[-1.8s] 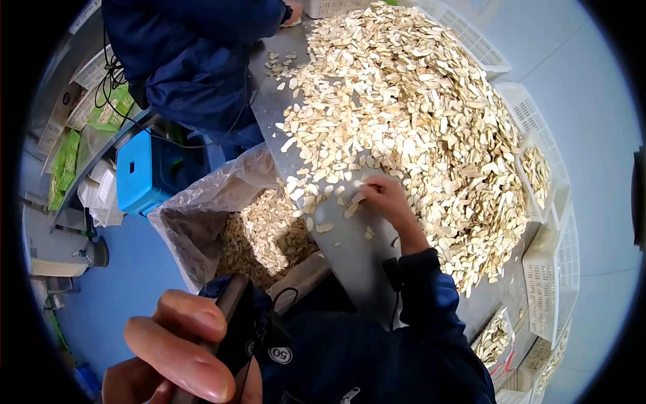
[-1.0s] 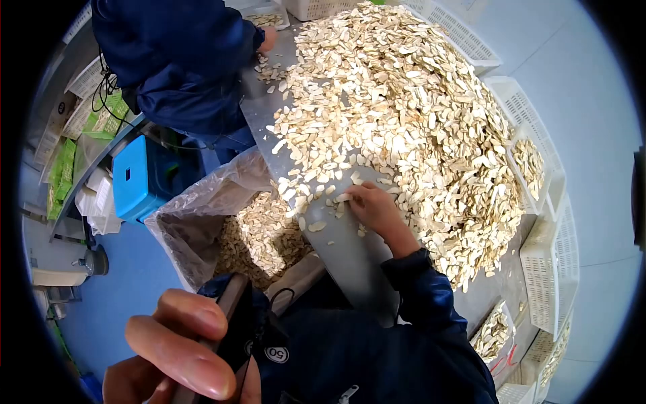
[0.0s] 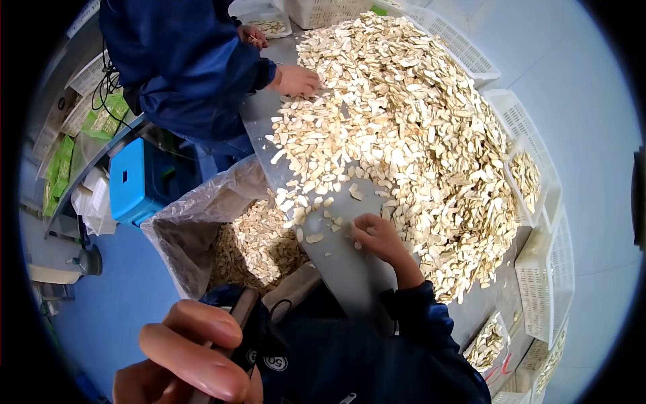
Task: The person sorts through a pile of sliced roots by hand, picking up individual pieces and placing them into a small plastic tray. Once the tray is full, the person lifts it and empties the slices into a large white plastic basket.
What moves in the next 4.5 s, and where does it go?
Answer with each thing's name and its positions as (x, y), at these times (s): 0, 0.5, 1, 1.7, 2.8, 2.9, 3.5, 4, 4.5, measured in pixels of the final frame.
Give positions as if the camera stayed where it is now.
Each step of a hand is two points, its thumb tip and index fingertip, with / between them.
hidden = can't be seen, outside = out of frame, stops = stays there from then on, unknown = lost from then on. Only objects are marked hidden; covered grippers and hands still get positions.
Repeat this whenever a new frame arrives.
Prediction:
dark smartphone: (235, 348) (242, 357) (251, 358) (246, 354) (251, 370) (253, 369) (269, 355) (292, 360) (311, 356)
long pale root slice: hidden (376, 234) (366, 248) (365, 248) (367, 247) (362, 252) stops
right hand: (354, 230)/(355, 227) (378, 235)/(373, 235) (366, 253)/(372, 243) (365, 253)/(369, 242) (372, 251)/(377, 248) (379, 248)/(380, 245) (413, 249)/(410, 254) (385, 282)/(384, 279) (407, 247)/(411, 232)

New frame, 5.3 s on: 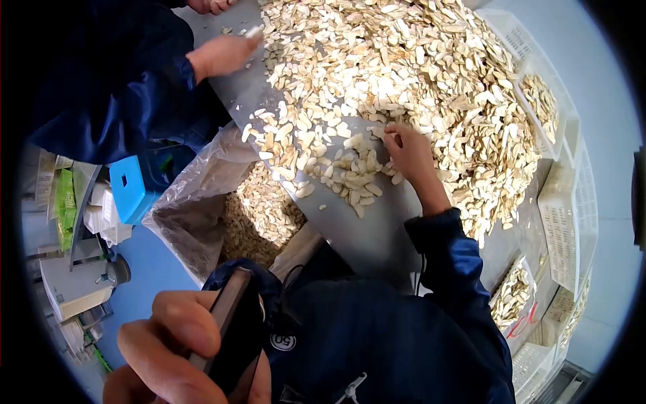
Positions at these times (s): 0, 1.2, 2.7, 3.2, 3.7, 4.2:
dark smartphone: (230, 337) (245, 321) (236, 327) (239, 341) (245, 350) (242, 349)
left hand: outside (258, 394)/outside unknown
right hand: (388, 139)/(389, 134) (390, 149)/(394, 142) (377, 166)/(382, 158) (374, 200)/(376, 187) (401, 194)/(400, 190) (386, 193)/(389, 185)

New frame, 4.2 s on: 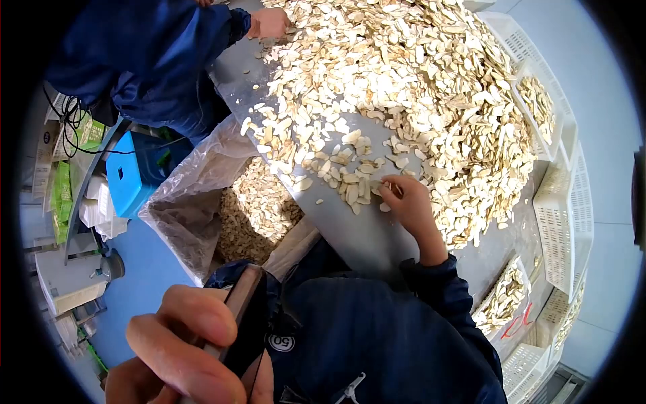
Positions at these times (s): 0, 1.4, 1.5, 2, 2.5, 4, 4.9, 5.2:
dark smartphone: (238, 335) (242, 337) (242, 336) (243, 340) (243, 332) (243, 343) (234, 353) (240, 362)
handful of pale root slices: hidden (402, 202) (405, 204) hidden hidden (406, 173) (412, 188) (421, 203)
right hand: (383, 189)/(386, 181) (397, 199)/(400, 190) (397, 203)/(401, 193) (388, 181)/(393, 178) (383, 171)/(389, 168) (394, 176)/(398, 172) (393, 182)/(395, 190) (418, 183)/(415, 187)

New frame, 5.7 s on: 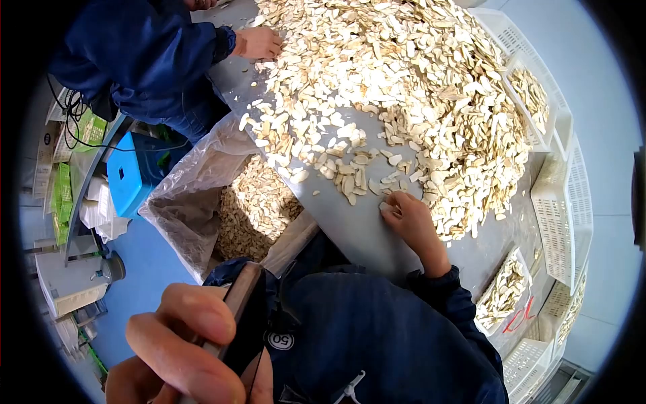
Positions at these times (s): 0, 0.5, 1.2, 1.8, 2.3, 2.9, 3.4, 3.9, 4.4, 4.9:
dark smartphone: (236, 333) (239, 337) (237, 343) (300, 359) (379, 380) (409, 388) (341, 383) outside (484, 391) (413, 378)
small white plastic tray: (504, 291) (504, 291) (504, 291) (504, 291) (504, 291) (500, 290) (535, 289) (597, 199) (609, 221) (613, 227)
handful of pale root slices: (412, 181) (410, 172) (426, 182) (523, 274) hidden hidden hidden hidden hidden hidden
right hand: (387, 209)/(391, 203) (399, 173)/(399, 163) (435, 161)/(423, 162) (531, 274)/(528, 273) (521, 326)/(522, 324) (491, 332)/(488, 331) (521, 337)/(519, 335) (594, 251)/(590, 247) (607, 241)/(603, 242) (609, 241)/(607, 246)

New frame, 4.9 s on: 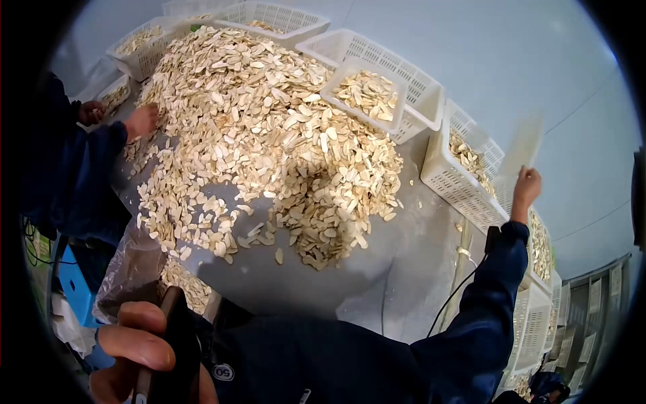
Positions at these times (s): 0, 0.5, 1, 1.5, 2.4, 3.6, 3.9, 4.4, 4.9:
dark smartphone: (169, 347) (146, 343) (115, 347) (90, 348) (94, 338) hidden hidden hidden (90, 326)
small white plastic tray: (521, 154) (432, 259) (389, 274) stops
loose cluster of pale root slices: (217, 230) (217, 230) (217, 230) (217, 230) (217, 230) (217, 230) (217, 230) (214, 236) (209, 246)
right hand: (525, 168)/(526, 174) (469, 300)/(465, 303) (369, 258)/(373, 251) (212, 255)/(216, 241) (220, 243)/(221, 234) (223, 251)/(227, 253) (234, 234)/(231, 235) (222, 242)/(220, 236) (210, 236)/(210, 223)

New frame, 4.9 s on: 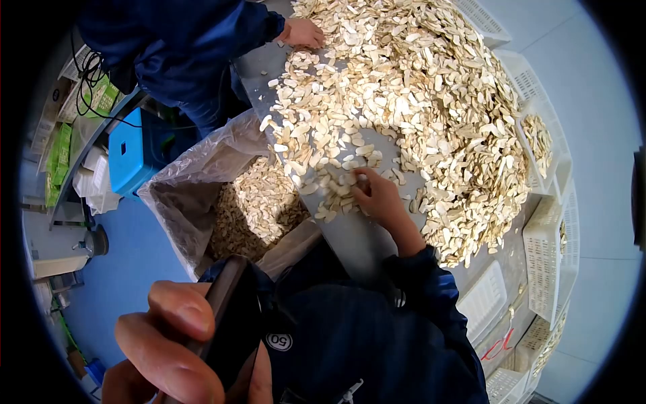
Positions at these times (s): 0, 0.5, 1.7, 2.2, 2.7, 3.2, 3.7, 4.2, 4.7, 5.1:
dark smartphone: (224, 329) (223, 309) (232, 321) (244, 329) (240, 329) (269, 342) (268, 348) (263, 351) (236, 345) (230, 341)
right hand: (360, 187)/(363, 173) (402, 210)/(409, 190) (390, 181)/(397, 179) (393, 192)/(399, 186) (389, 205)/(400, 183) (399, 203)/(399, 201) (484, 188)/(478, 193) (466, 171)/(462, 168) (427, 169)/(427, 172) (424, 141)/(421, 138)

